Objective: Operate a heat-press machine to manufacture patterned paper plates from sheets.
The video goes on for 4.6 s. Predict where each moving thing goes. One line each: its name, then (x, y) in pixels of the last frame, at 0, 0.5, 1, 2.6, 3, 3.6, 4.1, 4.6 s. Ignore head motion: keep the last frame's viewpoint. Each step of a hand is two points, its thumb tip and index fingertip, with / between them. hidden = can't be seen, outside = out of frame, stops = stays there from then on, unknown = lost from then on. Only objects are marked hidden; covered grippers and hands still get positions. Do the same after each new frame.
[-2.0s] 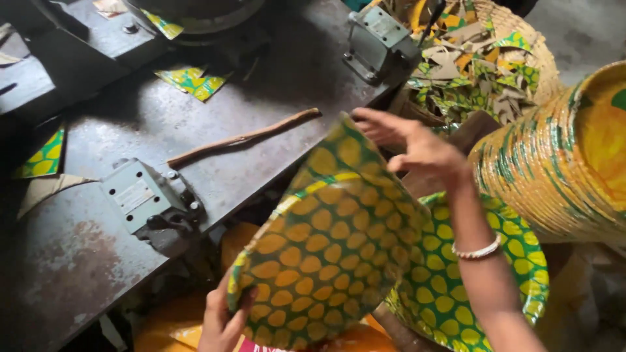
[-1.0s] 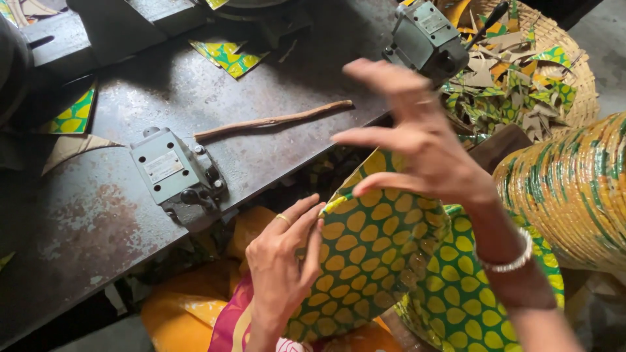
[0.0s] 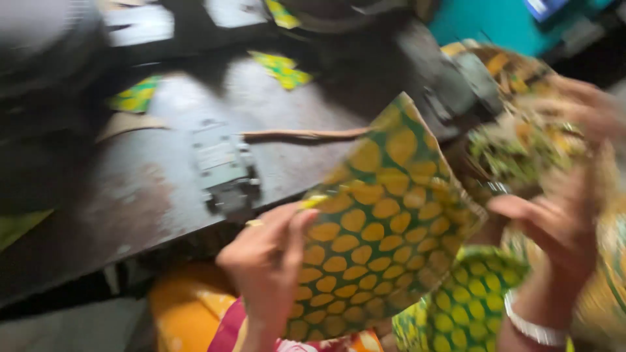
leaf-patterned paper plate with untrimmed corners: (377, 235) (32, 234) outside outside outside stops
valve lever with black knob: (225, 200) (225, 200) (225, 200) (225, 200) (225, 200) (225, 200) (225, 200) (244, 203)
left hand: (307, 211)/(301, 204) outside outside outside outside (25, 241)/outside (18, 232)/(8, 254) (10, 236)/(3, 255)
right hand: (506, 208)/(540, 113) (158, 170)/(140, 127) (88, 48)/outside unknown

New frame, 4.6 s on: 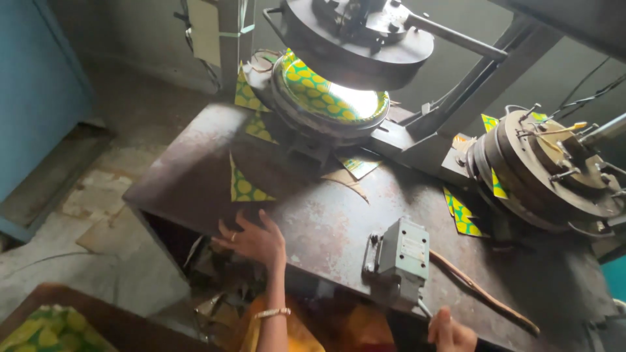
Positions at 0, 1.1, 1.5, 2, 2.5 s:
valve lever with black knob: (428, 313) (425, 326) stops
right hand: (447, 303)/(436, 332) (449, 313)/(435, 337) (453, 309)/(439, 334) (450, 311)/(436, 336) (446, 321)/(430, 341)

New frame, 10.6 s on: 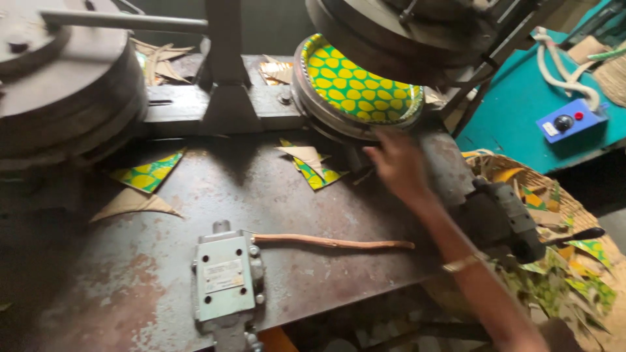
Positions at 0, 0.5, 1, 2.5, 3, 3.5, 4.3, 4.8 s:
round green and yellow paper plate: (360, 86) (360, 74) (356, 190) outside outside outside outside outside
right hand: (378, 145)/(386, 130) (361, 103)/(357, 93) (378, 242)/(372, 233) outside outside outside outside outside

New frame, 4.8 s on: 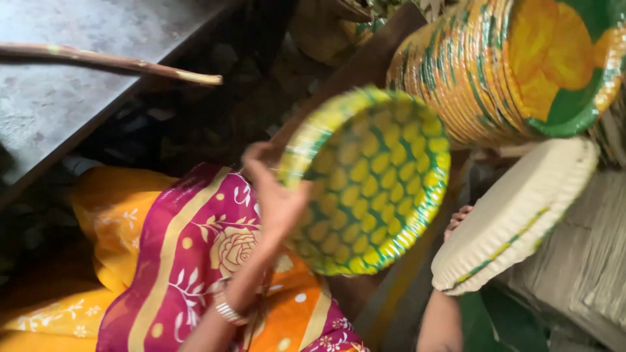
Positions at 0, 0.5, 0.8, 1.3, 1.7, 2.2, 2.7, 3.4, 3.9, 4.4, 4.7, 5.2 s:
round green and yellow paper plate: (515, 215) (376, 198) hidden hidden hidden hidden hidden hidden hidden hidden hidden hidden
bunch of green and yellow paper plates: (367, 181) (230, 92) (367, 146) (373, 172) (367, 175) hidden hidden hidden (304, 163) stops
square leaf-patterned paper sheet: hidden hidden hidden hidden hidden (48, 286) outside outside outside outside outside outside
wooden stick: (59, 53) (59, 53) (59, 53) (59, 53) hidden hidden hidden hidden (19, 79) (63, 63) stops
left hand: (301, 180)/(262, 146) (134, 181)/(74, 140) (287, 171)/(266, 139) (323, 173)/(286, 151) (275, 224)/(242, 178) outside outside outside outside (55, 96)/(11, 87) (58, 93)/(16, 87) (64, 108)/(14, 95)
right hand: (486, 218)/(474, 205) (436, 182)/(440, 175) (475, 176)/(448, 163) (428, 171)/(427, 165) (410, 147)/(426, 123) (187, 251)/(177, 202) (65, 200)/(56, 148) (245, 270)/(201, 209) outside outside outside outside

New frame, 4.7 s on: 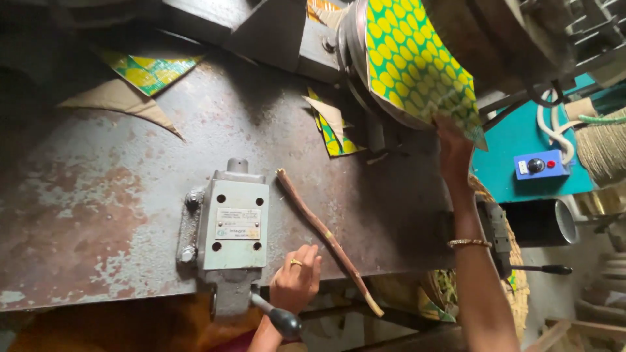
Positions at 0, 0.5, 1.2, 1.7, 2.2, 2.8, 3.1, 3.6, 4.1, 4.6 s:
square leaf-patterned paper sheet: (421, 66) (418, 71) (416, 67) (412, 58) (414, 60) (414, 61) (414, 61) (419, 77) (432, 95) (445, 113)
valve lever with black knob: (546, 269) (546, 269) (546, 269) (546, 269) (546, 269) (546, 269) (546, 269) (542, 268) (539, 268) (533, 278)
left hand: (317, 256)/(312, 245) (306, 260)/(307, 248) (308, 260)/(307, 250) (307, 260)/(307, 250) (308, 260)/(309, 249) (309, 260)/(308, 249) (308, 257)/(309, 247) (315, 253)/(314, 249) (334, 292)/(322, 259) (291, 270)/(320, 249)
right hand: (441, 127)/(436, 113) (439, 120)/(433, 105) (439, 120)/(434, 104) (440, 122)/(435, 106) (441, 121)/(436, 106) (439, 118)/(435, 102) (440, 117)/(435, 102) (465, 149)/(468, 132) (565, 253)/(558, 246) (587, 284)/(566, 291)

